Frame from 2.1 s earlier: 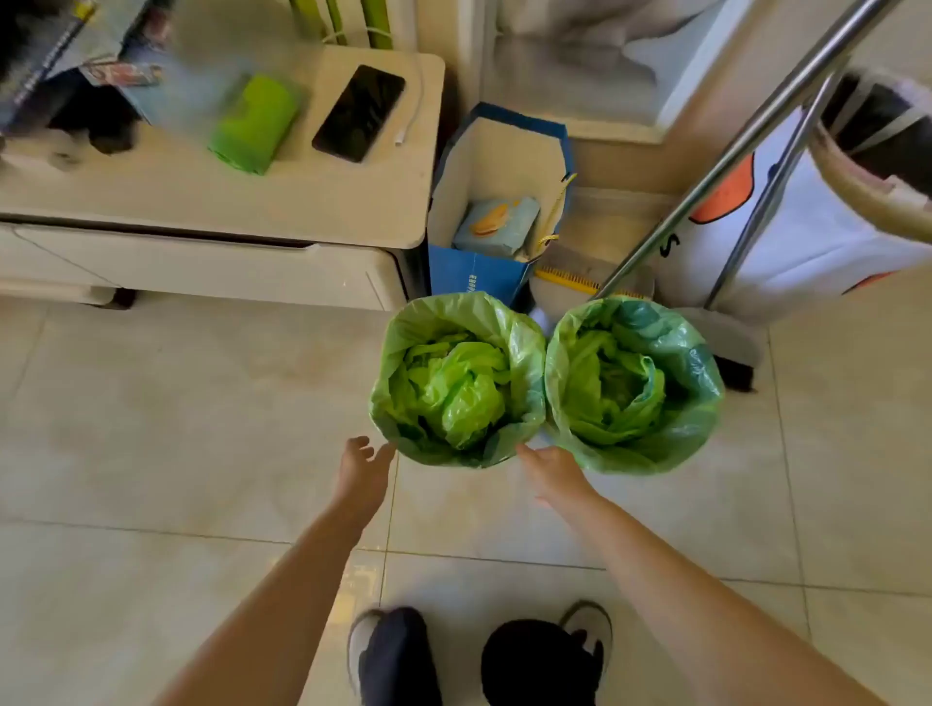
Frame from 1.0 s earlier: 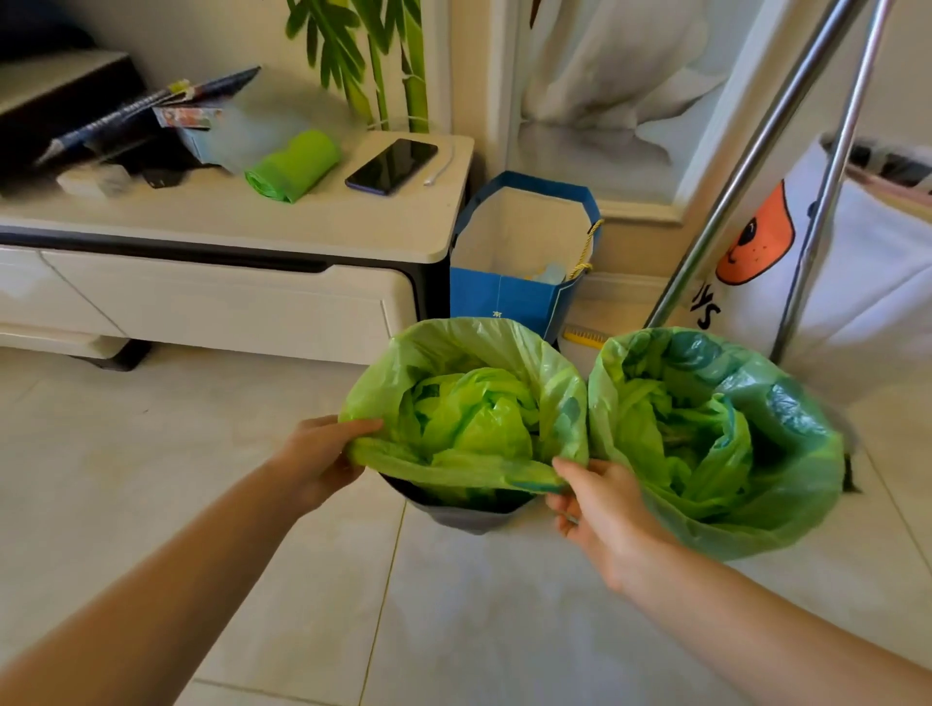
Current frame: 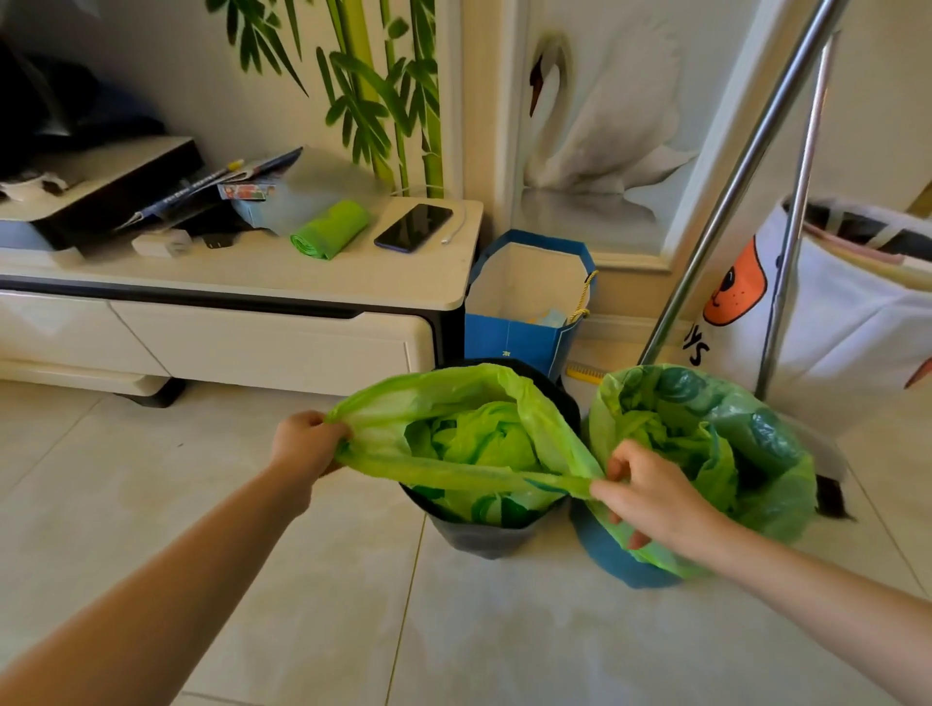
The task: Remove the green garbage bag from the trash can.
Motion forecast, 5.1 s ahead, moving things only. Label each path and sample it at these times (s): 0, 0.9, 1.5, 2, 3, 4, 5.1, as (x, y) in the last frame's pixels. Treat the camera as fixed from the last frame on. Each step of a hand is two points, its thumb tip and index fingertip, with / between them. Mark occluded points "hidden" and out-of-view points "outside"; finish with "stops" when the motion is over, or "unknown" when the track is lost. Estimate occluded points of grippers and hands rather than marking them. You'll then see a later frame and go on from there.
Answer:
green lemon-print garbage bag: (472, 441) (486, 419) (479, 360) outside (375, 639) (434, 611) (434, 611)
left hand: (346, 435)/(347, 431) (366, 321)/(390, 318) outside/(214, 15) outside (239, 495)/(243, 488) (540, 489)/(546, 468) (609, 481)/(615, 490)
right hand: (592, 487)/(610, 479) (615, 334)/(597, 338) (814, 40)/(775, 32) unknown

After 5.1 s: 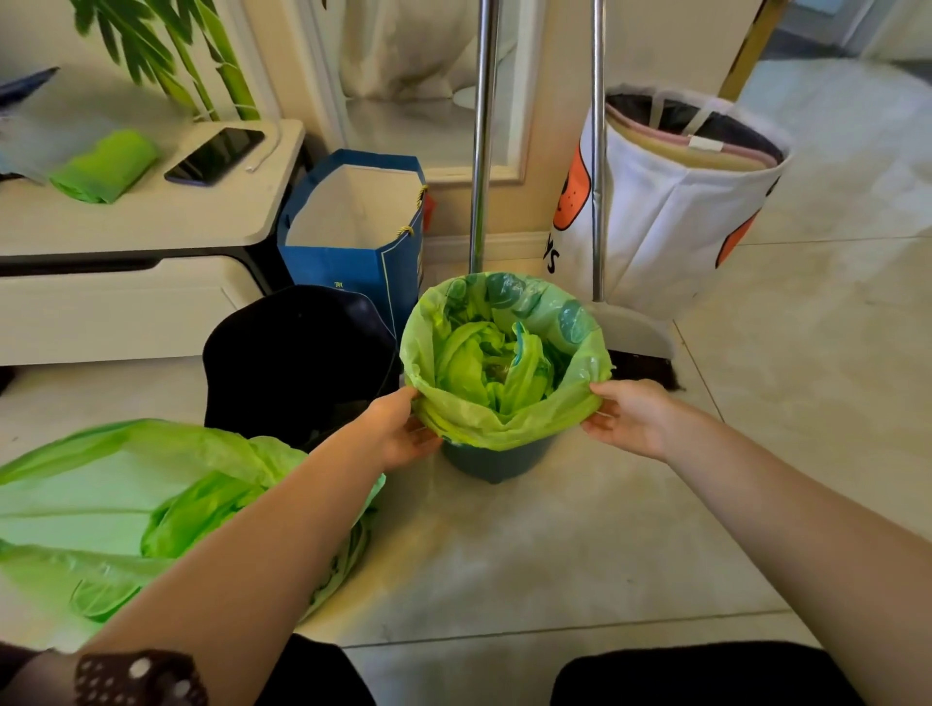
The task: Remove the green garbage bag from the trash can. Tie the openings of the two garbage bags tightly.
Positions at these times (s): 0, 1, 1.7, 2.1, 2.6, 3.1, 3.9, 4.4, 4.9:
green drawstring garbage bag: (504, 361) (493, 364) (499, 370) (492, 324) (490, 219) (533, 438) (469, 593) (466, 544) (441, 547)
left hand: (427, 391)/(437, 399) (373, 330)/(372, 358) (382, 366)/(390, 384) (308, 235)/(327, 246) outside unknown
right hand: (586, 392)/(582, 388) (605, 363)/(601, 365) (628, 360)/(600, 348) (660, 273)/(646, 255) (798, 19)/outside outside (637, 492)/(624, 506) (553, 435)/(558, 439) (489, 421)/(503, 408)

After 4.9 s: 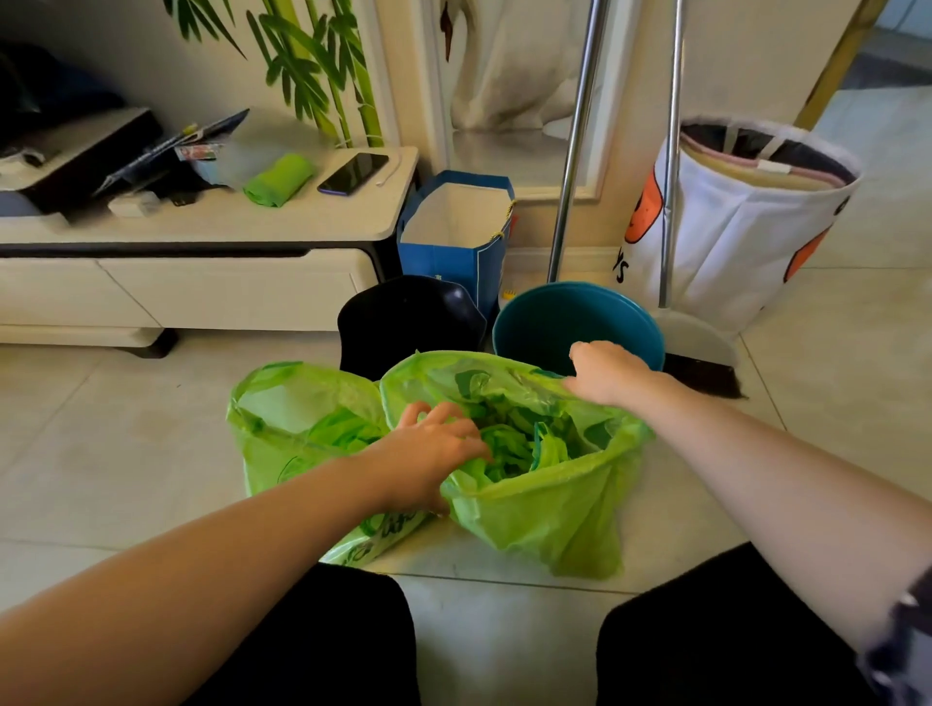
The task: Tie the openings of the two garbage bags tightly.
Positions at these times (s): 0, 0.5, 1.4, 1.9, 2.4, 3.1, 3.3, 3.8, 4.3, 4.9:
green drawstring garbage bag: (524, 460) (518, 452) (534, 469) (518, 492) (512, 499) (533, 506) (549, 520) (547, 522) (534, 525) (541, 527)
left hand: (448, 505)/(491, 448) (466, 434)/(467, 430) (486, 375)/(488, 378) (503, 294)/(512, 296) (513, 295)/(522, 289) (602, 432)/(582, 347) (606, 426)/(574, 391) (558, 429)/(547, 451) (567, 440)/(535, 384) (567, 410)/(582, 429)
right hand: (564, 379)/(576, 372) (541, 363)/(548, 365) (561, 317)/(557, 328) (579, 259)/(587, 292) (547, 312)/(522, 310) (549, 277)/(544, 293) (554, 274)/(549, 286) (551, 279)/(548, 294) (545, 259)/(532, 276) (559, 266)/(539, 271)

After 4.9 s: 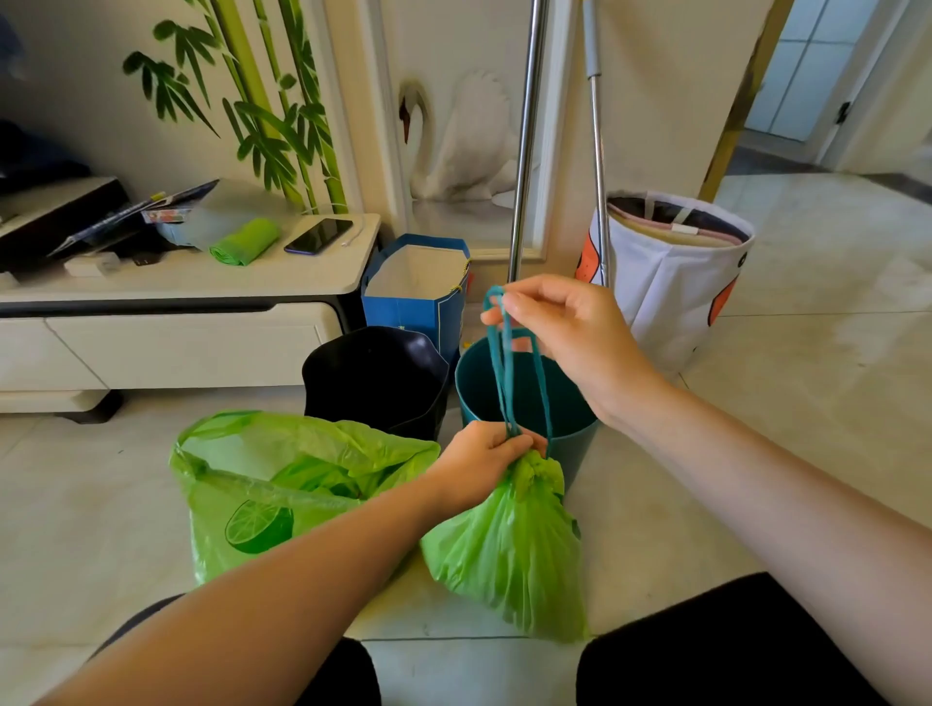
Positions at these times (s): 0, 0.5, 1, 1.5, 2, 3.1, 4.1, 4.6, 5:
green drawstring garbage bag: (510, 544) (498, 543) (495, 526) (486, 547) (488, 558) (489, 539) stops
left hand: (527, 434)/(543, 452) (511, 438)/(518, 458) (489, 410)/(492, 406) (502, 431)/(509, 448) (499, 455)/(511, 467) (498, 429)/(497, 437) (490, 420)/(488, 415) (494, 418)/(485, 410) (481, 414)/(481, 414)
right hand: (509, 297)/(493, 302) (498, 423)/(484, 415) (520, 385)/(521, 391) (491, 407)/(495, 414) (484, 402)/(488, 404) (516, 430)/(502, 418) (498, 428)/(484, 421) (504, 387)/(496, 404) (506, 395)/(511, 397)

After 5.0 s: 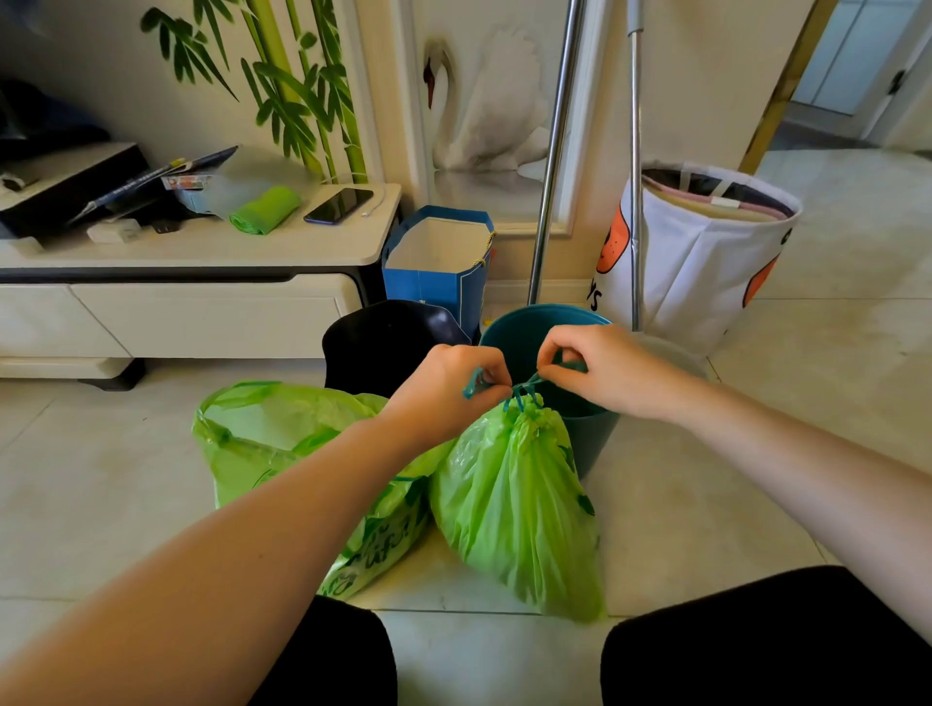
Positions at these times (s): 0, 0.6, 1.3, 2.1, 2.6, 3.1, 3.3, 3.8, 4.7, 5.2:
green lemon-print garbage bag: (306, 459) (306, 459) (306, 459) (260, 474) (256, 462) (241, 483) (253, 486) (270, 474) (273, 464) (253, 488)
left hand: (511, 389)/(510, 389) (506, 449)/(504, 446) (400, 492)/(404, 496) (220, 420)/(185, 432) (228, 452)/(231, 448) (231, 480)/(226, 492) (233, 468)/(208, 505) (249, 415)/(220, 413) (271, 400)/(273, 402) (247, 405)/(256, 404)
right hand: (537, 370)/(543, 372) (567, 394)/(588, 409) (524, 373)/(516, 381) (449, 416)/(474, 430) (412, 444)/(431, 450) (388, 388)/(395, 403) (394, 391)/(401, 411) (400, 470)/(405, 490) (410, 446)/(420, 446) (388, 394)/(396, 407)

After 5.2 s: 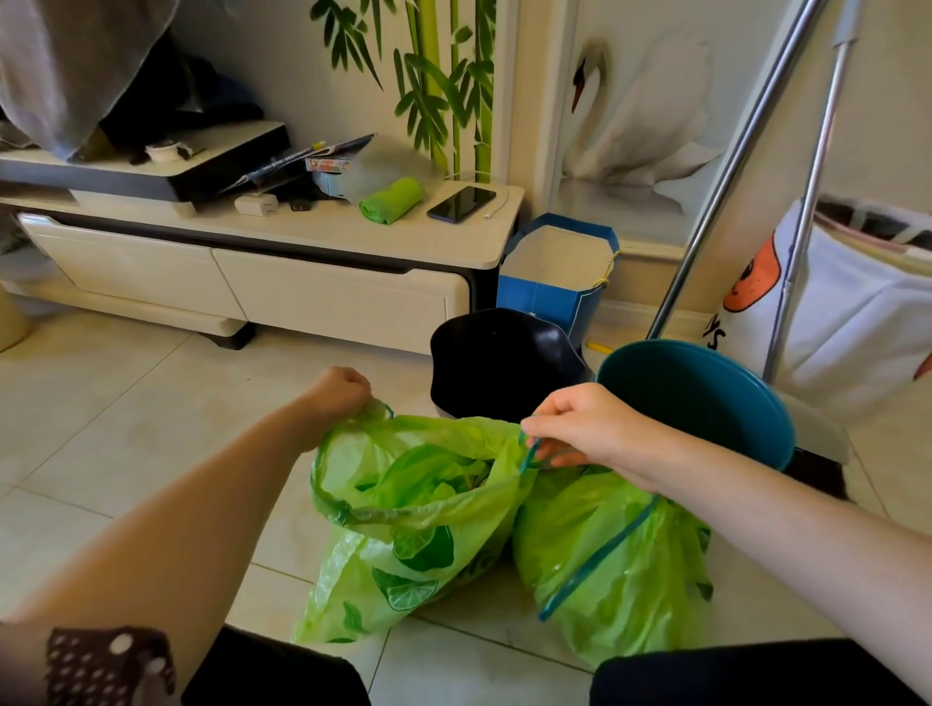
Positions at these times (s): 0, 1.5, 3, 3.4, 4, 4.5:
green lemon-print garbage bag: (411, 521) (433, 614) (448, 623) (465, 625) (472, 598) (465, 604)
left hand: (364, 399)/(372, 399) (348, 321)/(346, 311) (418, 374)/(439, 314) (506, 428)/(498, 441) (475, 448)/(477, 429) (486, 420)/(488, 417)
right hand: (521, 423)/(525, 437) (520, 318)/(504, 302) (443, 309)/(454, 291) (448, 292)/(450, 274) (532, 279)/(529, 263) (495, 316)/(499, 259)

